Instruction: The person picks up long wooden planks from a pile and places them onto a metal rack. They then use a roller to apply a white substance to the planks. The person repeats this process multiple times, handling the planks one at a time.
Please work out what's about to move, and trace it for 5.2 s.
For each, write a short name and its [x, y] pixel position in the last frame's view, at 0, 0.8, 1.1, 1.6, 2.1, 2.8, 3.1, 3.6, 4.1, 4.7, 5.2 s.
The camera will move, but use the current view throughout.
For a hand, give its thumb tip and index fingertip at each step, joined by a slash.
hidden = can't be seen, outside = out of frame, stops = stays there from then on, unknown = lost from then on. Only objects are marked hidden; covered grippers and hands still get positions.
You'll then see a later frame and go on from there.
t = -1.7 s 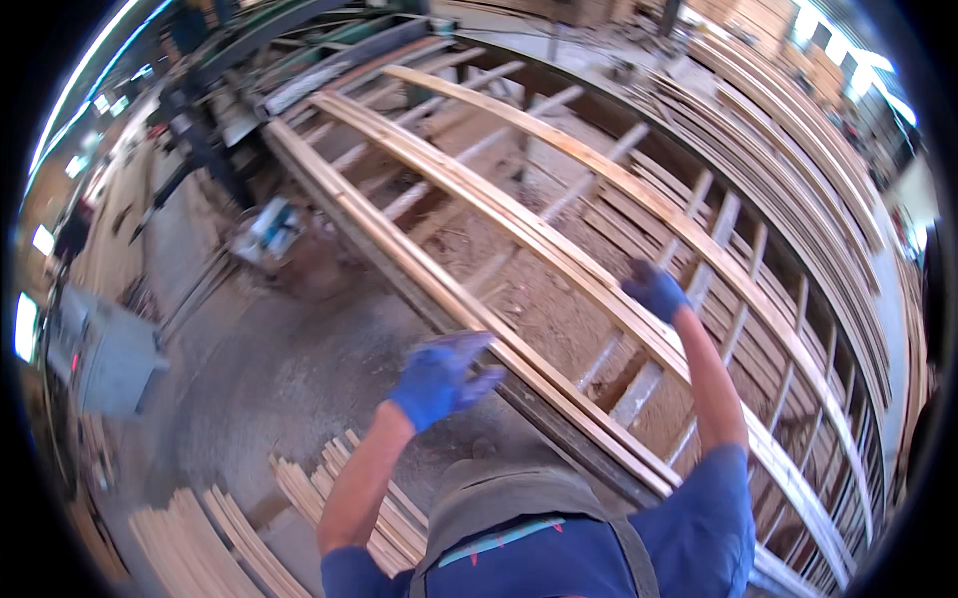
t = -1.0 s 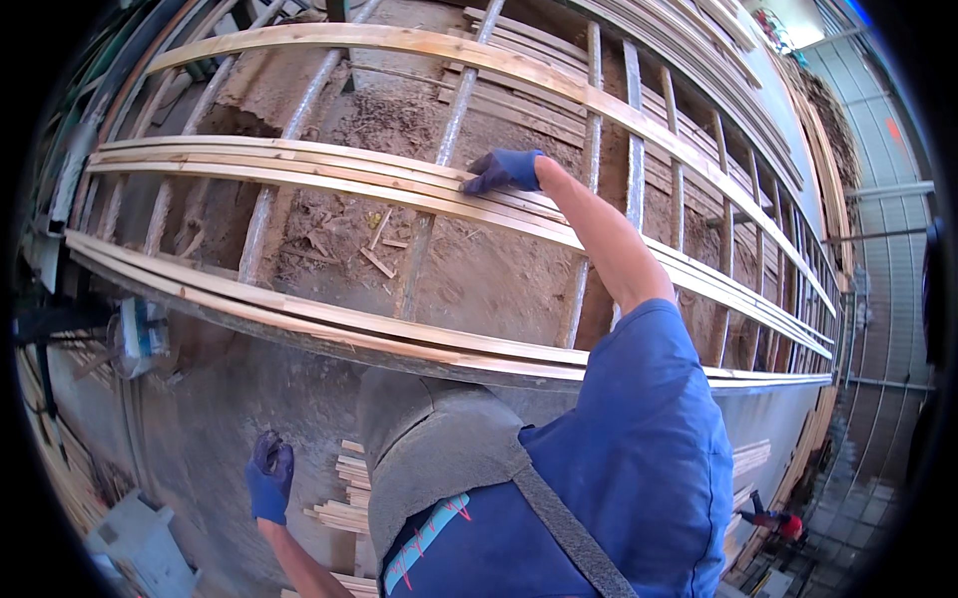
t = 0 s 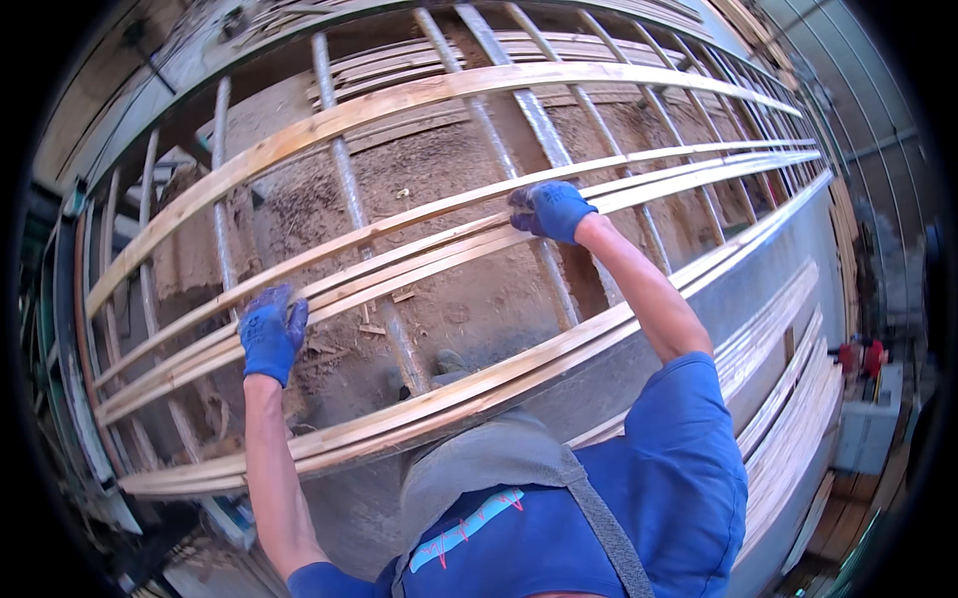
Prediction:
long thin wooden plank: [449, 203] [449, 203] [449, 203] [449, 203] [449, 203] [449, 203] [449, 203] [272, 277] [260, 289] [262, 278] [241, 298]
long thin wooden plank: [449, 236] [617, 191] [627, 224] [628, 226] [642, 235] [493, 281] [329, 348] [311, 360] [282, 385] [172, 455] [172, 455]
left hand: [300, 305]/[289, 292] [262, 340]/[252, 318] [282, 388]/[271, 361] [262, 402]/[258, 385] [256, 396]/[243, 374] [314, 361]/[297, 354] [316, 352]/[306, 351] [340, 343]/[325, 339] [327, 366]/[305, 345] [231, 468]/[218, 455] [157, 405]/[140, 396]
right hand: [517, 219]/[515, 201] [664, 180]/[686, 176] [668, 183]/[661, 186] [655, 190]/[648, 195] [660, 210]/[647, 206] [613, 224]/[617, 240] [536, 226]/[532, 199] [410, 231]/[407, 214] [383, 247]/[376, 227] [322, 279]/[344, 271] [306, 277]/[334, 279]

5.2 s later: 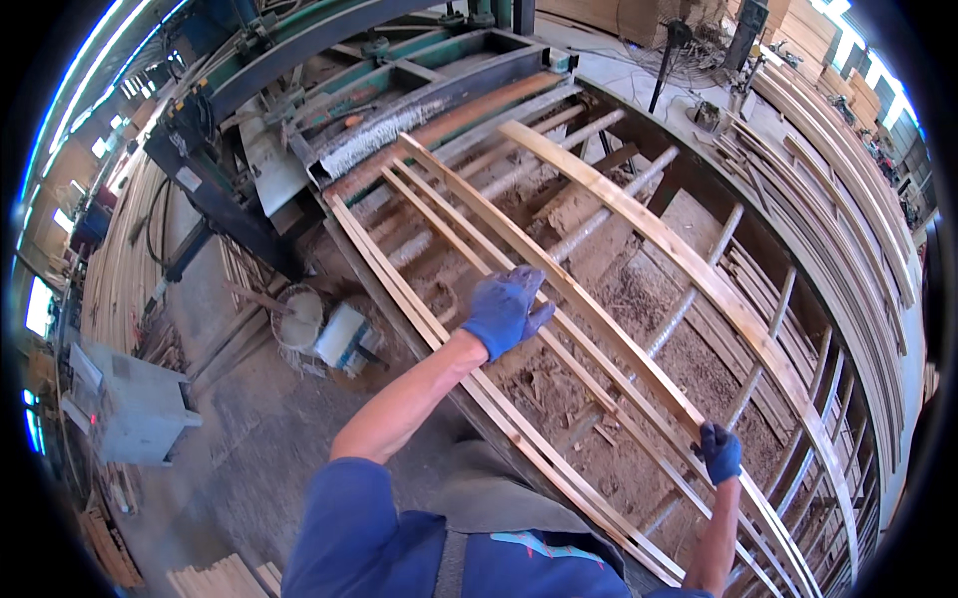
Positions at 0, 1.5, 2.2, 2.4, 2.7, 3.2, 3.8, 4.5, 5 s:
long thin wooden plank: [614, 332] [732, 549] outside outside outside [496, 576] outside stops
left hand: [547, 308]/[537, 274] [518, 228]/[526, 232] [490, 348]/[499, 349] [457, 390]/[464, 390] [394, 409]/[399, 415] [400, 442]/[396, 456] [403, 537]/[396, 537] [373, 553]/[381, 553] outside
right hand: [707, 423]/[703, 438] [764, 569]/[755, 563] outside outside outside [394, 576]/[386, 571] [359, 578]/[354, 574] [411, 586]/[403, 592] outside/[375, 593]

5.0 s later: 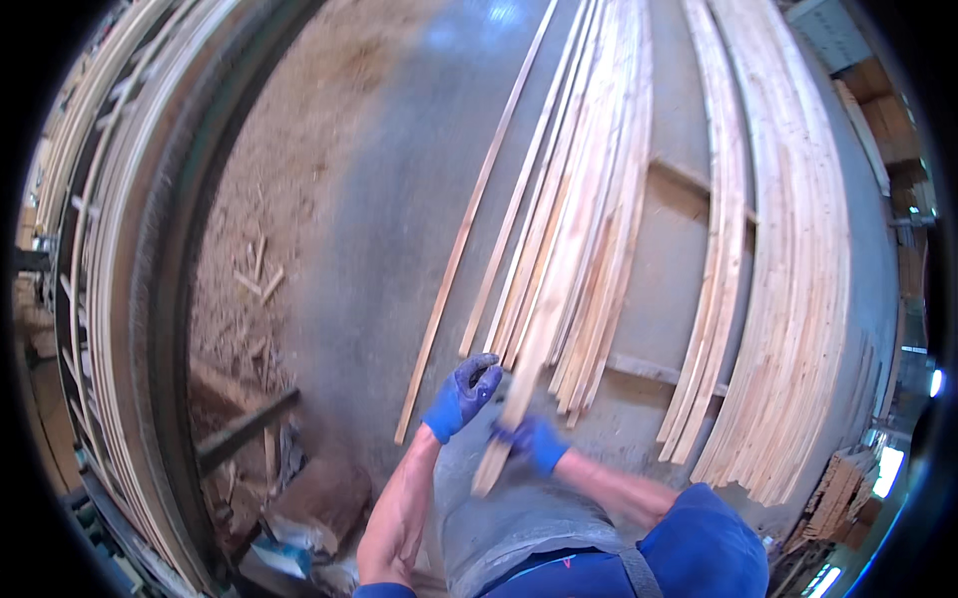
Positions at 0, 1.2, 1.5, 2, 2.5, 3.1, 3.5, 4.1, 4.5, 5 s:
long thin wooden plank: hidden [102, 331] [102, 331] [102, 331] [102, 331] [102, 331] [102, 331] [102, 331] [102, 331] [123, 336]
long thin wooden plank: [125, 147] [125, 147] [125, 147] [125, 147] [125, 147] [125, 147] [125, 147] [121, 321] [104, 328] [104, 328]
long thin wooden plank: [134, 152] [134, 152] [134, 152] [134, 152] [134, 152] [134, 152] [134, 152] [128, 323] [112, 331] [112, 331]
long pale wooden plank: [566, 262] [424, 74] [407, 30] outside [178, 61] [129, 302] [110, 315] [125, 322] [108, 329] [108, 329]
left hand: [494, 376]/[496, 364] [210, 518]/[202, 503] [182, 497]/[177, 484] [128, 473]/[125, 458] [107, 452]/[99, 440] [94, 357]/[93, 364] [98, 343]/[98, 351] [77, 342]/[79, 347] [112, 418]/[113, 420] [173, 432]/[178, 433]
right hand: [496, 426]/[493, 427] [429, 60]/[405, 82] [395, 16]/[382, 35] outside [172, 27]/[169, 41] [183, 41]/[193, 41] [95, 207]/[88, 207] [107, 207]/[111, 202] [91, 231]/[89, 233] [118, 228]/[123, 226]

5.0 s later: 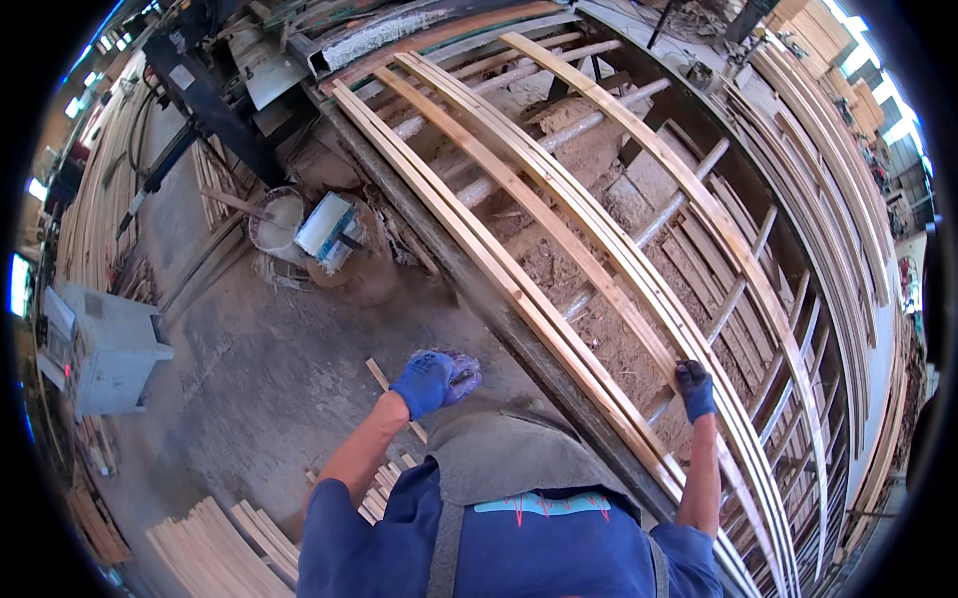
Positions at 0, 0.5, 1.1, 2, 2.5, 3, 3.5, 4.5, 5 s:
teal glue roller with hopper: [329, 230] [329, 230] [329, 230] [329, 230] [329, 230] [329, 230] [296, 195] [452, 58] [408, 38]
long thin wooden plank: [606, 287] [648, 346] [680, 402] [614, 297] [474, 143] stops
left hand: [473, 380]/[472, 368] [443, 375]/[443, 367] [476, 387]/[478, 381] [466, 402]/[463, 395] [420, 352]/[414, 349] [310, 402]/[317, 405] [316, 417]/[327, 418] [345, 354]/[355, 357] [337, 360]/[345, 363]
right hand: [679, 368]/[677, 366] [675, 367]/[674, 365] [669, 362]/[665, 358] [677, 391]/[684, 383] [633, 317]/[638, 300] [352, 252]/[360, 251] [308, 210]/[320, 210] [459, 74]/[465, 80] [412, 54]/[417, 61]

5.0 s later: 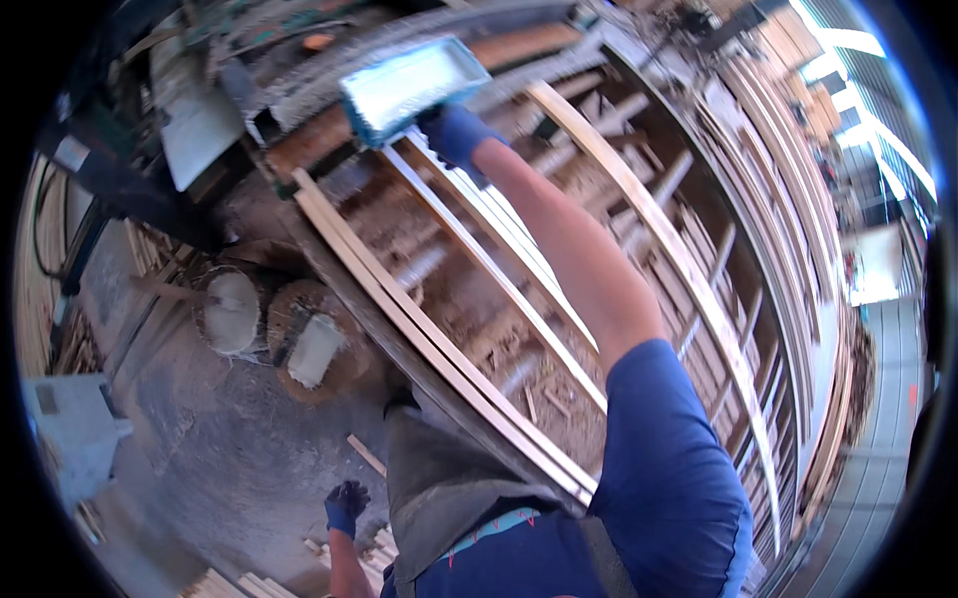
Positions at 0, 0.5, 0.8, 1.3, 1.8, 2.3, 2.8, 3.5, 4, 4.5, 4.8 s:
teal glue roller with hopper: [413, 90] [618, 331] [679, 421] [706, 468] [736, 520] [748, 548] [751, 566] [752, 576] [751, 579] [751, 565] [750, 560]
long thin wooden plank: [516, 296] [516, 296] [516, 296] [685, 504] [591, 390] stops
long thin wooden plank: [539, 265] [539, 265] [539, 265] [539, 265] [539, 265] [539, 265] [539, 265] [754, 563] [747, 570] [608, 365] [608, 365]
long pale wooden plank: [533, 269] [533, 269] [533, 269] [533, 269] [533, 269] [533, 269] [533, 269] [533, 269] [745, 571] [603, 374] [603, 374]
left hand: [345, 486]/[353, 486] [531, 535]/[527, 526] [676, 541]/[671, 536] [690, 517]/[679, 515] outside/[706, 595] outside outside [758, 568]/[758, 558] [751, 575]/[745, 569] [746, 591]/[746, 587] outside
right hand: [423, 127]/[426, 134] [627, 364]/[623, 368] [681, 440]/[677, 438] [704, 481]/[697, 480] [733, 529]/[729, 523] [745, 554]/[743, 551] [748, 571]/[747, 567] [747, 583]/[747, 581] [748, 585]/[748, 584] [749, 569]/[749, 567] [747, 565]/[747, 560]

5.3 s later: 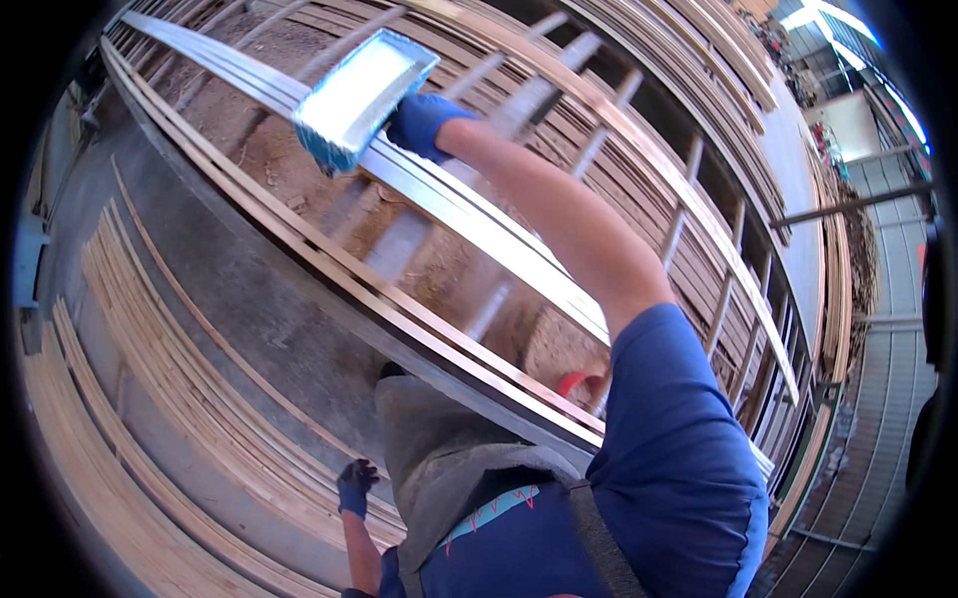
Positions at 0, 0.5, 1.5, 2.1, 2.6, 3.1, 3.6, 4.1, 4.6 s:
teal glue roller with hopper: [364, 102] [697, 373] [758, 449] [766, 465] [778, 476] [774, 464] [766, 438] [727, 385] [517, 185]
left hand: [358, 461]/[367, 463] [421, 472]/[425, 471] [585, 540]/[582, 539] [603, 555]/[608, 553] [648, 543]/[646, 544] [639, 557]/[637, 556] [596, 560]/[594, 558] [502, 565]/[507, 561] [366, 537]/[375, 538]
right hand: [401, 133]/[400, 135] [704, 401]/[703, 394] [758, 464]/[757, 457] [765, 474]/[764, 468] [779, 486]/[780, 485] [774, 473]/[774, 468] [765, 449]/[764, 448] [725, 404]/[722, 398] [537, 226]/[543, 222]

